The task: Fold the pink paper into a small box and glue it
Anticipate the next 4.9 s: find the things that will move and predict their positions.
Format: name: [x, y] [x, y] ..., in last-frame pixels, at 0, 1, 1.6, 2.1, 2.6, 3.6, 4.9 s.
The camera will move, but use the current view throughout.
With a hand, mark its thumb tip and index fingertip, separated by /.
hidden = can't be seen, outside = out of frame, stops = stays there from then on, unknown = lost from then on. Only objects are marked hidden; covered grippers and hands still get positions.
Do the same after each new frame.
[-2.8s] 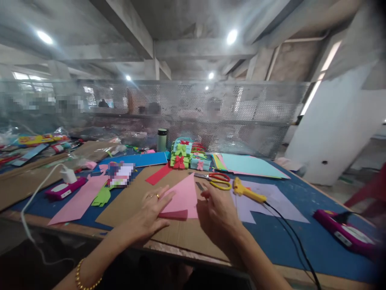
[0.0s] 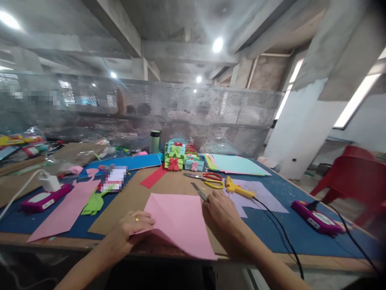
square pink paper sheet: [178, 221] [176, 203] stops
slim gray metal knife: [200, 193] [195, 178] stops
left hand: [147, 230]/[156, 228] [154, 196]/[153, 201] [154, 193]/[153, 193] [155, 194]/[156, 189] [155, 194]/[156, 196] [152, 195]/[147, 192] [149, 195]/[152, 197]
right hand: [211, 200]/[211, 202] [196, 197]/[201, 204] [198, 195]/[198, 188] [199, 193]/[200, 190] stops

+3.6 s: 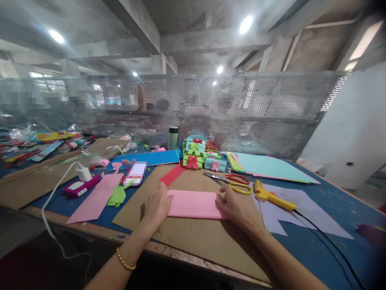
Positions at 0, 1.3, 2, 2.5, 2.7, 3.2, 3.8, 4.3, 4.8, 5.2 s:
left hand: [170, 195]/[165, 191] [167, 195]/[170, 196] [179, 198]/[188, 195] [178, 198]/[188, 195] [178, 197]/[188, 196] [179, 199]/[188, 195] [199, 214]/[199, 216] [195, 217]/[192, 219] [177, 216]/[174, 215] [170, 212]/[169, 214]
right hand: [221, 198]/[222, 194] [221, 197]/[221, 193] [219, 203]/[215, 201] [209, 234]/[206, 232] [227, 231]/[223, 236] [207, 211]/[207, 213] [209, 213]/[210, 216] [211, 215]/[211, 217] [208, 210]/[210, 215] [207, 208]/[211, 215]

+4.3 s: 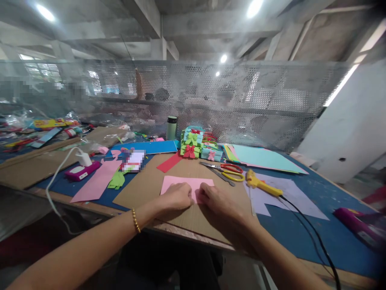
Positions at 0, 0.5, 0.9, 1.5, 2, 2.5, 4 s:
left hand: [190, 199]/[187, 201] [173, 198]/[170, 197] [166, 195]/[166, 196] [179, 209]/[178, 209] [166, 205]/[169, 205] [152, 205]/[155, 205] [205, 230]/[198, 199]
right hand: [204, 198]/[204, 199] [201, 193]/[204, 198] [201, 192]/[204, 197] [199, 191]/[203, 197] [199, 191]/[204, 197] [199, 191]/[204, 197] [212, 199]/[215, 203]

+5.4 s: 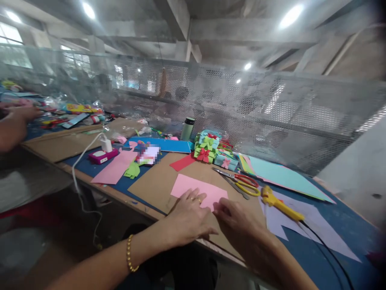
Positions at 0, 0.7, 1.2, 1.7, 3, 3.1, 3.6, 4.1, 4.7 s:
square pink paper sheet: [200, 193] [200, 189] [202, 194] [197, 193] [200, 194] [200, 194] [204, 189] [205, 193] [199, 207]
left hand: [218, 235]/[209, 214] [209, 214]/[203, 212] [181, 204]/[179, 204] [179, 185]/[178, 187] [202, 216]/[209, 211] [203, 215]/[210, 211] [198, 207]/[207, 193] [175, 196]/[186, 195] [169, 210]/[179, 214]
right hand: [215, 209]/[219, 213] [216, 208]/[221, 213] [215, 206]/[220, 212] [216, 207]/[220, 213] [223, 192]/[222, 192] [216, 189]/[216, 190] [220, 184]/[227, 190] [236, 182]/[219, 193] [215, 190]/[211, 198]

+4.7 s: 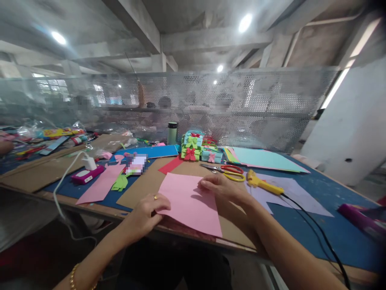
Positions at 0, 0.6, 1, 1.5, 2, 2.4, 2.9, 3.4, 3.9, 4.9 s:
square pink paper sheet: [189, 201] [187, 197] [187, 195] stops
left hand: [160, 211]/[170, 213] [161, 206]/[165, 210] [164, 193]/[166, 194] [163, 193]/[163, 183] [162, 190]/[163, 184] [162, 191]/[162, 184] [162, 191]/[161, 184] [161, 191]/[161, 183] [159, 191]/[160, 184] [156, 193]/[161, 186]
right hand: [200, 182]/[200, 191] [215, 221]/[205, 219] [212, 209]/[217, 221] [213, 208]/[216, 199] [215, 204]/[216, 198] [214, 206]/[216, 199] [214, 206]/[217, 199] [212, 204]/[217, 199] stops

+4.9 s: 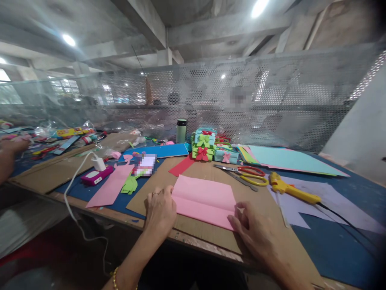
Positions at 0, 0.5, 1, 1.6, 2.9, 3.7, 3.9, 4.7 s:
left hand: [168, 198]/[172, 190] [169, 200]/[175, 197] [171, 200]/[176, 202] [171, 200]/[175, 203] [194, 212]/[188, 202] [199, 209]/[192, 205] [212, 216]/[194, 200] [208, 215]/[193, 200]
right hand: [232, 214]/[235, 210] [234, 217]/[236, 211] [234, 218]/[236, 212] [233, 218]/[236, 212] [232, 217]/[234, 221] [233, 217]/[234, 219] [233, 217]/[231, 217] [228, 240]/[227, 250]

